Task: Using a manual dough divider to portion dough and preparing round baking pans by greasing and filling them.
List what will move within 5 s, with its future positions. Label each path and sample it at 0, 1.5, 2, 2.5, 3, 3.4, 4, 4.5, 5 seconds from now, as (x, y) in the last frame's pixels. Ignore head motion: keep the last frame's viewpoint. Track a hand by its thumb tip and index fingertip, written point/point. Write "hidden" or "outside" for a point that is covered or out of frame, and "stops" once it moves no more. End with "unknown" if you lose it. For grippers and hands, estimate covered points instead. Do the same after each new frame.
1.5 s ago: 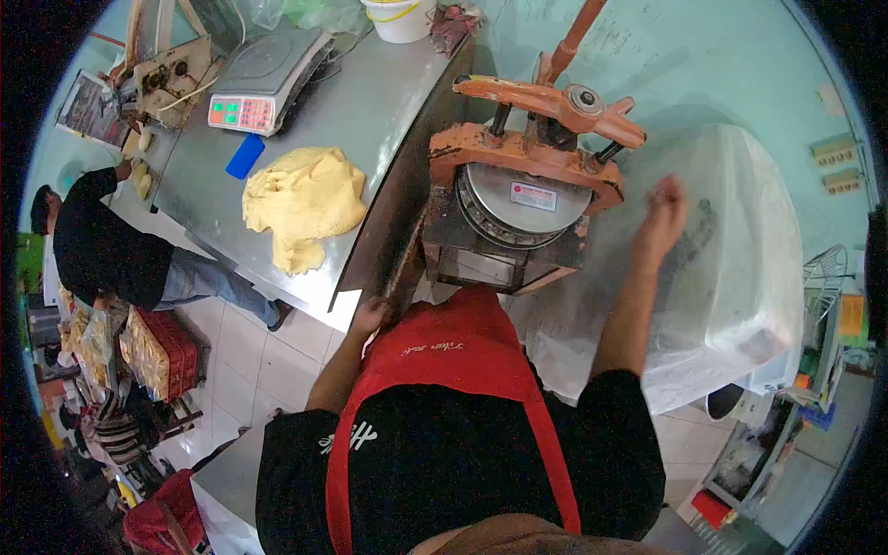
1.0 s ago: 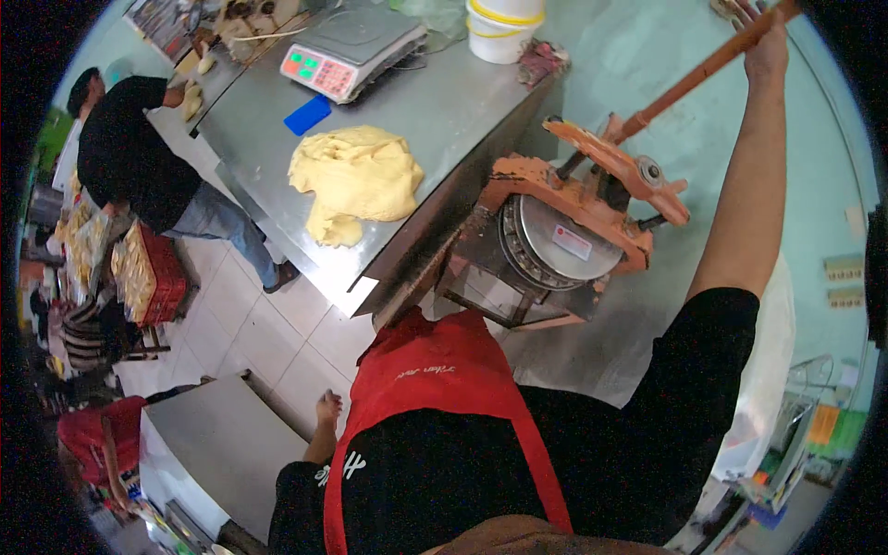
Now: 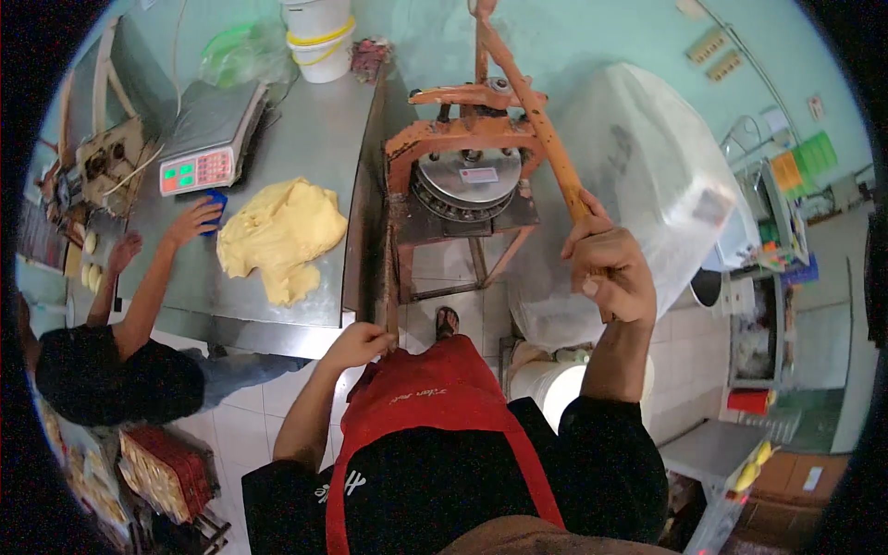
long orange dough divider lever: (541, 122) (492, 242) (449, 233) (396, 215) (412, 228) (424, 222) (506, 172) (532, 165) (554, 154)
left hand: (395, 337)/(386, 350) (563, 329)/(560, 354) (558, 299)/(569, 336) (554, 315)/(572, 339) (563, 339)/(581, 347) (569, 344)/(582, 341) (631, 337)/(637, 325) (531, 179)/(537, 170) (459, 54)/(449, 57)
right hand: (604, 271)/(598, 281) (607, 304)/(631, 307) (582, 310)/(623, 332) (564, 363)/(577, 404) (549, 378)/(555, 414) (557, 350)/(557, 385) (599, 294)/(629, 301) (592, 333)/(577, 317) (614, 293)/(591, 279)

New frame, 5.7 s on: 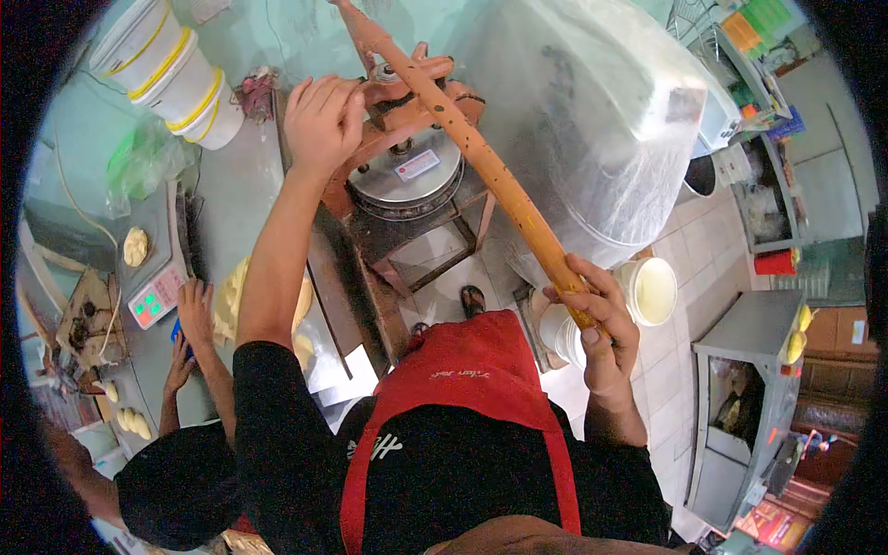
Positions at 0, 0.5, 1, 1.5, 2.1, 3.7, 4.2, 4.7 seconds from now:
long orange dough divider lever: (479, 153) (463, 164) (465, 158) (432, 172) (437, 169) hidden hidden hidden
short orange divider locking handle: (382, 89) (358, 97) (352, 102) (352, 102) (352, 102) (352, 102) (377, 95) (384, 94)
left hand: (349, 87)/(349, 83) (304, 95)/(297, 90) (529, 285)/(532, 273) (532, 319)/(526, 313) (518, 315)/(521, 307) (334, 234)/(329, 225) (324, 133)/(313, 100) (421, 332)/(414, 327)
right hand: (595, 326)/(566, 297) (574, 341)/(564, 281) (539, 322)/(538, 299) (503, 347)/(506, 323) (503, 326)/(509, 305) unknown

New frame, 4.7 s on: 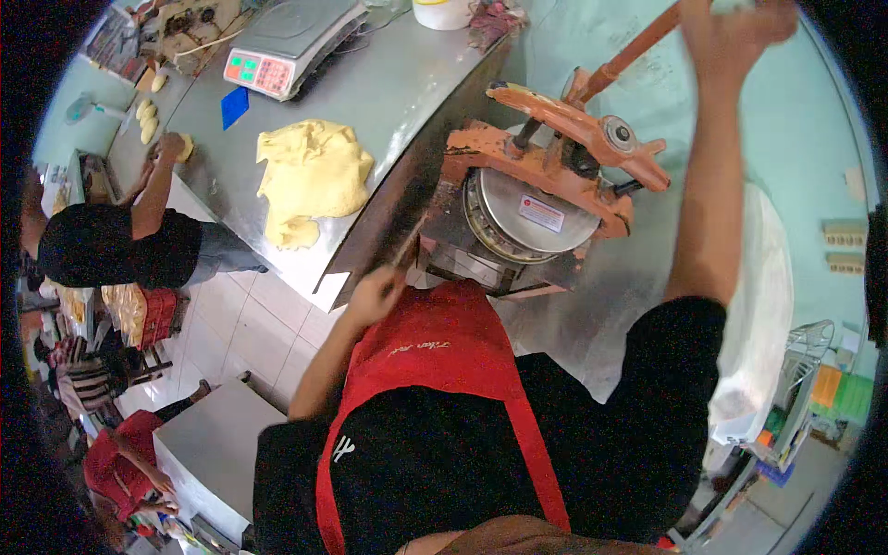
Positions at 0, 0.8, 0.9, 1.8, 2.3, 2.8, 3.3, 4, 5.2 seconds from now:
round metal pan with handle: (508, 251) (508, 249) (506, 248) (470, 313) (376, 361) (334, 458) (377, 479) (404, 497) (511, 524)
round disc of divided dough: hidden (508, 254) (505, 258) (470, 315) (371, 372) (334, 467) (376, 489) (403, 507) (512, 533)
left hand: (402, 292)/(402, 283) (392, 292)/(387, 290) (413, 286)/(407, 281) (423, 298)/(404, 291) (327, 400)/(319, 392) (325, 514)/(315, 505) (401, 533)/(392, 528) (449, 537)/(443, 531) (556, 504)/(556, 495)

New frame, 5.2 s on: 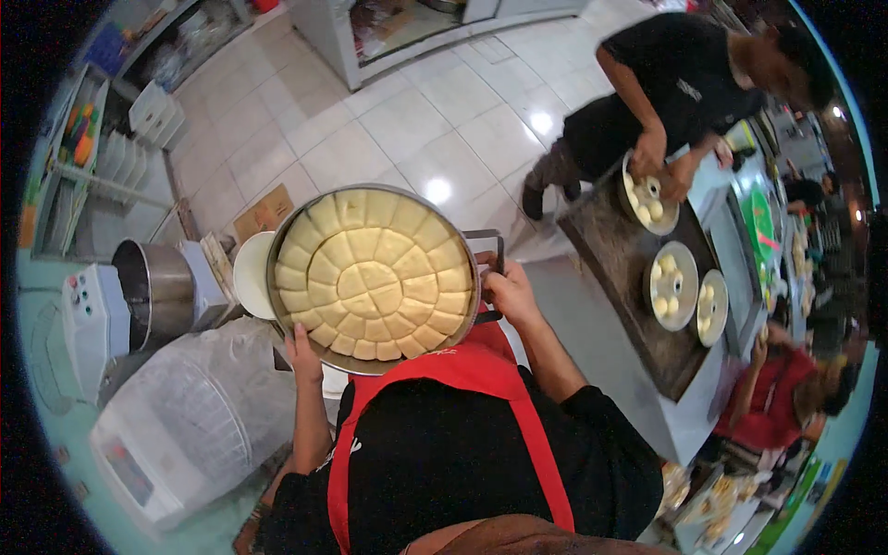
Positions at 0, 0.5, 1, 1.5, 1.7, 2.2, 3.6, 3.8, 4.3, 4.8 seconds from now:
round metal pan with handle: (372, 280) (390, 213) (390, 115) (406, 40) (425, 23) outside (640, 1) (660, 13) (705, 53) (752, 87)
round disc of divided dough: (370, 283) (393, 209) (391, 102) (406, 24) (427, 7) outside outside (675, 7) (716, 47) (755, 83)
left hand: (299, 321)/(300, 309) (307, 278)/(306, 272) (315, 157)/(304, 158) (349, 47)/(344, 45) (372, 24)/(367, 23) outside outside outside (687, 32)/(684, 38) (727, 87)/(723, 95)
right hand: (488, 280)/(472, 265) (515, 204)/(497, 192) (503, 120)/(491, 113) (486, 68)/(482, 67) (496, 54)/(492, 52) (539, 11)/(536, 9) (664, 27)/(663, 29) (682, 37)/(680, 39) (719, 67)/(717, 69) (776, 76)/(777, 82)

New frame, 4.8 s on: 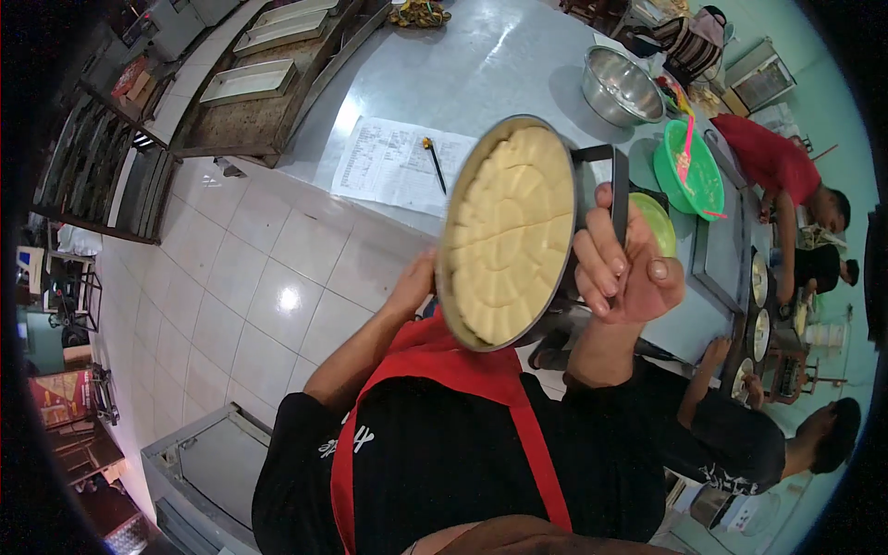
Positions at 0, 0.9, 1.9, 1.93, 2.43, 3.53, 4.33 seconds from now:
round metal pan with handle: (508, 232) (532, 79) (549, 57) (549, 57) (533, 49) (488, 125) (503, 106)
round disc of divided dough: (511, 236) hidden (532, 54) stops
left hand: (432, 249)/(446, 246) (363, 175)/(361, 147) (371, 173)/(372, 155) (371, 173)/(372, 155) (367, 162)/(369, 148) (420, 90)/(446, 70) (486, 100)/(521, 80)
right hand: (663, 255)/(608, 191) (485, 115)/(491, 119) (532, 75)/(531, 71) (531, 77)/(529, 74) (525, 110)/(525, 106) (514, 197)/(538, 198) (523, 130)/(550, 100)

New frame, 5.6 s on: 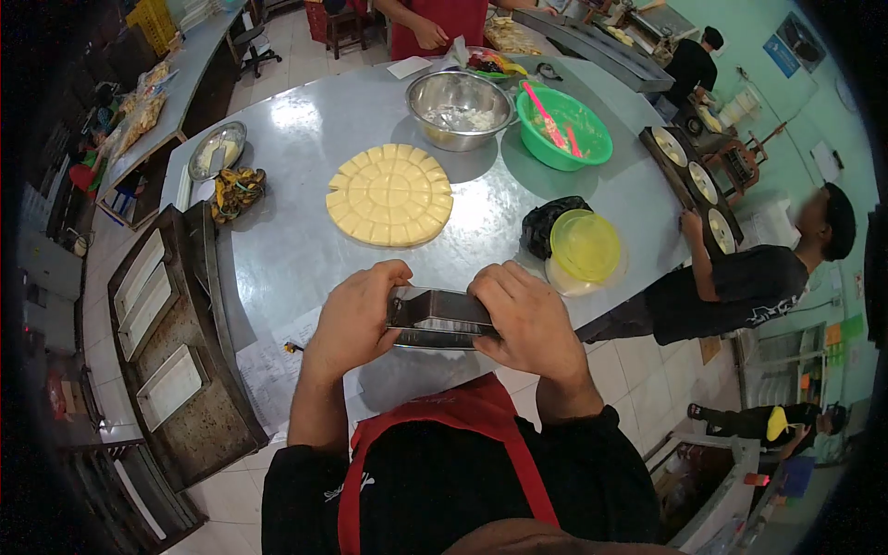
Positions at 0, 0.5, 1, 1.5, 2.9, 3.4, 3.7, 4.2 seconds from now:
round metal pan with handle: (438, 319) (432, 321) (434, 317) (428, 319) (457, 381) (499, 372) (509, 373) (493, 395)
left hand: (397, 322)/(404, 273) (392, 326)/(403, 292) (385, 324)/(400, 288) (389, 323)/(401, 295) (447, 408)/(420, 291) (486, 408)/(450, 294) (493, 411)/(485, 339) (472, 428)/(478, 360)
right hand: (483, 338)/(481, 299) (481, 339)/(478, 300) (484, 337)/(481, 298) (477, 338)/(473, 298) (552, 384)/(495, 328) (585, 363)/(514, 280) (583, 363)/(524, 321) (563, 399)/(524, 318)

